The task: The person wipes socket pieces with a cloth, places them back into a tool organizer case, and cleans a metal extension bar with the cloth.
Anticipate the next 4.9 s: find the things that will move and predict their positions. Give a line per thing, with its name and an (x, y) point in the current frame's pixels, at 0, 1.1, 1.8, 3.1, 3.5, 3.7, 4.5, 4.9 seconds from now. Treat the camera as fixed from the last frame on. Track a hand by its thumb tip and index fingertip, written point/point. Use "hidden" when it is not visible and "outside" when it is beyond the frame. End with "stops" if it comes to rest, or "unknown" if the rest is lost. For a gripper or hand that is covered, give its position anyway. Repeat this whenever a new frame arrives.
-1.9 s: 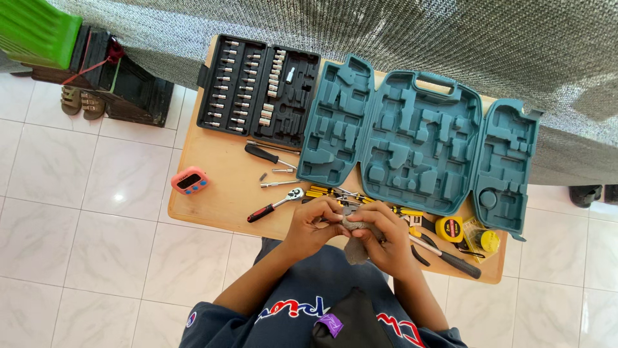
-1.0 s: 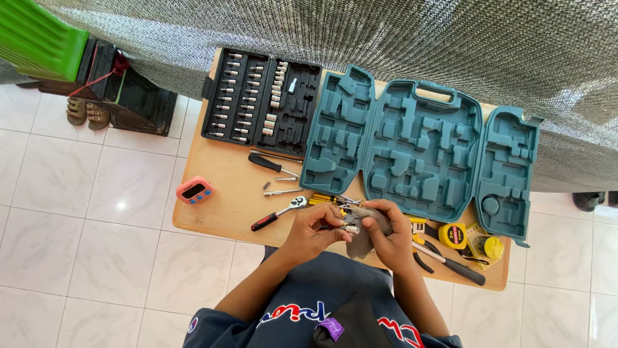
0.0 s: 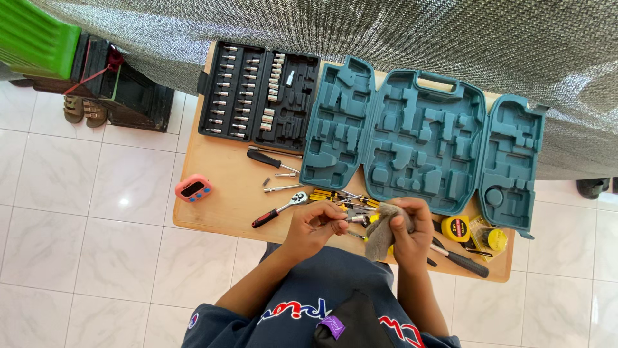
grey cloth: (384, 229) (364, 227) (363, 232) (373, 236) (367, 244) (382, 235) (376, 230) (370, 227)
small chrome socket bit: (354, 219) (347, 218) (349, 220) (358, 231) (353, 226) (354, 222) stops
left hand: (344, 225)/(345, 220) (345, 222)/(343, 217) (347, 226)/(344, 223) (343, 234)/(332, 227) (346, 230)/(337, 226) (342, 225)/(337, 222) (341, 220)/(330, 219) (351, 223)/(334, 231)
right hand: (395, 216)/(398, 205) (359, 221)/(364, 205) (356, 230)/(360, 215) (382, 221)/(375, 206) (364, 232)/(363, 221) (387, 222)/(392, 207) (379, 226)/(385, 210) (369, 215)/(375, 203)

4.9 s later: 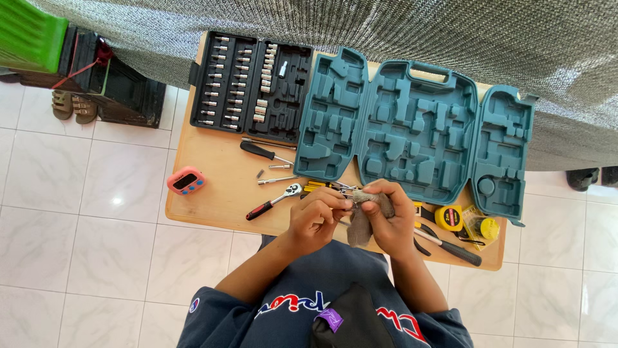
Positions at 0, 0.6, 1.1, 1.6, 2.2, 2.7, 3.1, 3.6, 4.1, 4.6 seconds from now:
grey cloth: (365, 214) (359, 221) (366, 227) (359, 225) (363, 225) (357, 215) (372, 220) (373, 226) (366, 227) (357, 210)
left hand: (346, 209)/(329, 217) (341, 207)/(322, 214) (344, 213)/(329, 209) (345, 210)/(326, 207) (343, 209)/(325, 203) (343, 208)/(323, 204) (347, 215)/(324, 213) (347, 210)/(330, 205) (347, 212)/(337, 202) (344, 209)/(342, 200)
right hand: (364, 202)/(370, 191) (354, 212)/(356, 196) (367, 214)/(360, 206) (368, 210)/(362, 198) (372, 207)/(368, 196) (357, 205)/(363, 194) (385, 211)/(377, 192) (378, 209)/(374, 197) (368, 215)/(363, 201) (352, 217)/(365, 203)

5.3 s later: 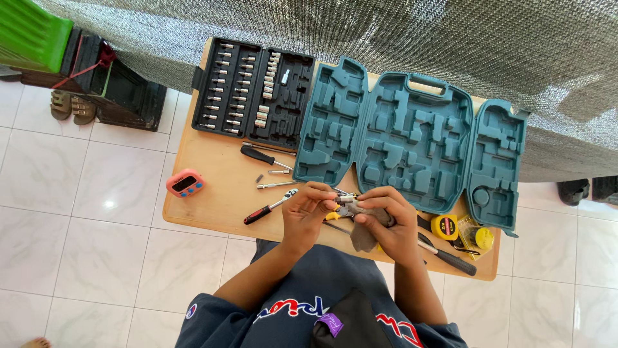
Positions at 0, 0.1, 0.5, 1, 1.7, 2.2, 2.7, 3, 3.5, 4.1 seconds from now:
small chrome socket bit: (345, 199) (346, 201) (346, 211) (349, 209) (349, 208) (356, 208) (358, 210) (360, 211) (360, 211) (371, 216)
left hand: (332, 204)/(331, 196) (334, 205)/(332, 196) (340, 210)/(335, 200) (344, 209)/(331, 200) (347, 208)/(334, 199) (350, 210)/(347, 203) (350, 213)/(353, 208) (351, 215)/(353, 213) (354, 214)/(352, 208) (362, 218)/(364, 211)
right hand: (357, 217)/(362, 204) (367, 207)/(373, 194) (362, 212)/(362, 203) (356, 218)/(356, 202) (360, 209)/(360, 198) (384, 199)/(382, 189) (363, 207)/(364, 197) (383, 199)/(380, 189) (373, 214)/(371, 201) (382, 220)/(381, 207)

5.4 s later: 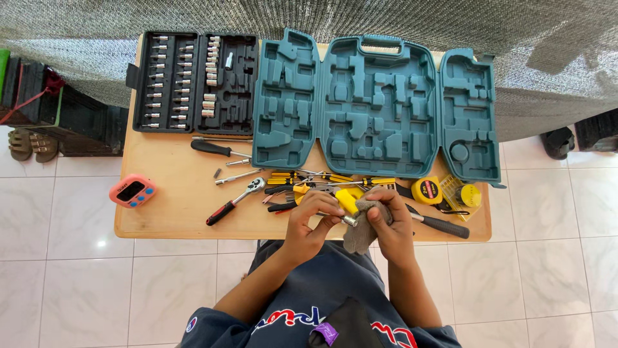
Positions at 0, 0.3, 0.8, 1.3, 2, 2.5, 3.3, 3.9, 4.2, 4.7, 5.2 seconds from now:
grey cloth: (362, 227) (361, 231) (360, 218) (363, 196) (355, 206) (360, 210) (371, 190) (359, 183) (363, 186) (342, 184) (354, 192)
small chrome socket bit: (348, 220) (348, 217) (348, 200) (347, 196) (347, 190) (354, 192) (350, 178) (333, 179) (332, 175) (325, 173) hidden
left hand: (340, 218)/(338, 213) (342, 216)/(340, 210) (343, 200)/(340, 193) (347, 185)/(341, 182) (337, 187)/(338, 182) (342, 187)/(342, 184) (339, 178)/(336, 177) (327, 177)/(323, 169) (322, 180)/(320, 172) (321, 184)/(318, 177) (341, 189)/(339, 186)
right hand: (369, 212)/(369, 201) (362, 216)/(364, 204) (362, 203)/(362, 189) (359, 197)/(366, 181) (362, 192)/(362, 178) (359, 201)/(357, 183) (369, 191)/(374, 178) (341, 197)/(349, 192) (360, 191)/(378, 183) (330, 196)/(343, 178) (348, 197)/(348, 168)

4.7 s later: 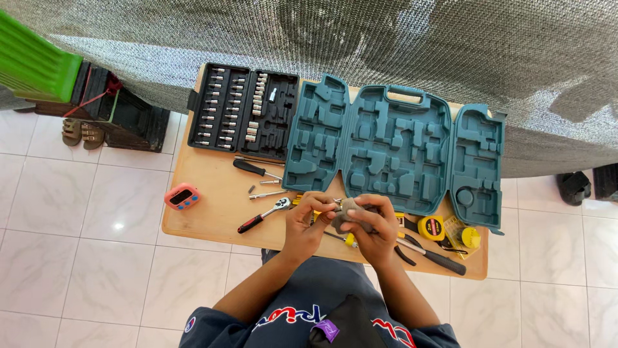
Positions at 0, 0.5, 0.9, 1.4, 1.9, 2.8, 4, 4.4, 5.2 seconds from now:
grey cloth: (351, 216) (361, 226) (353, 234) (351, 242) (355, 226) (363, 228) (366, 225) (379, 222) (382, 215)
small chrome socket bit: (338, 204) hidden hidden hidden hidden (353, 205) (359, 213) (356, 209) (366, 210)
left hand: (334, 213)/(332, 207) (350, 221)/(349, 220) (355, 225)/(355, 216) (346, 223)/(355, 219) (355, 214)/(356, 208) (351, 202)/(349, 202) (356, 214)/(354, 210) (350, 209)/(347, 206) (359, 215)/(358, 211)
right hand: (340, 224)/(353, 212) (356, 230)/(359, 205) (354, 227)/(355, 215) (353, 229)/(350, 219) (352, 226)/(359, 207) (362, 212)/(359, 214) (365, 216)/(364, 206) (383, 206)/(375, 206) (386, 214)/(384, 195)

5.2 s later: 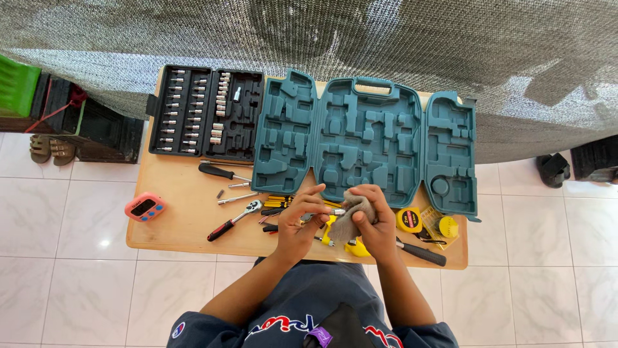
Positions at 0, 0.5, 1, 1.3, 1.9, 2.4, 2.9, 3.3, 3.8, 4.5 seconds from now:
grey cloth: (351, 216) (365, 209) (355, 219) (358, 214) (340, 215) (343, 212) (336, 197) (308, 179) (278, 163) (267, 149)
small chrome socket bit: (336, 212) (348, 223) (316, 205) (311, 209) (323, 211) (327, 219) (243, 170) (206, 123) (202, 89) hidden
left hand: (329, 217)/(328, 213) (338, 223)/(339, 219) (308, 206)/(308, 200) (303, 205)/(310, 199) (318, 213)/(309, 192) (323, 224)/(321, 211) (242, 176)/(236, 172) (206, 122)/(201, 120) (198, 89)/(194, 87) (192, 74)/(201, 70)
right hand: (354, 215)/(353, 194) (380, 212)/(378, 187) (354, 214)/(357, 196) (359, 209)/(361, 191) (335, 216)/(341, 197) (336, 212)/(341, 196) (334, 192)/(338, 180) (305, 173)/(309, 163) (274, 159)/(279, 150) (263, 146)/(269, 139)

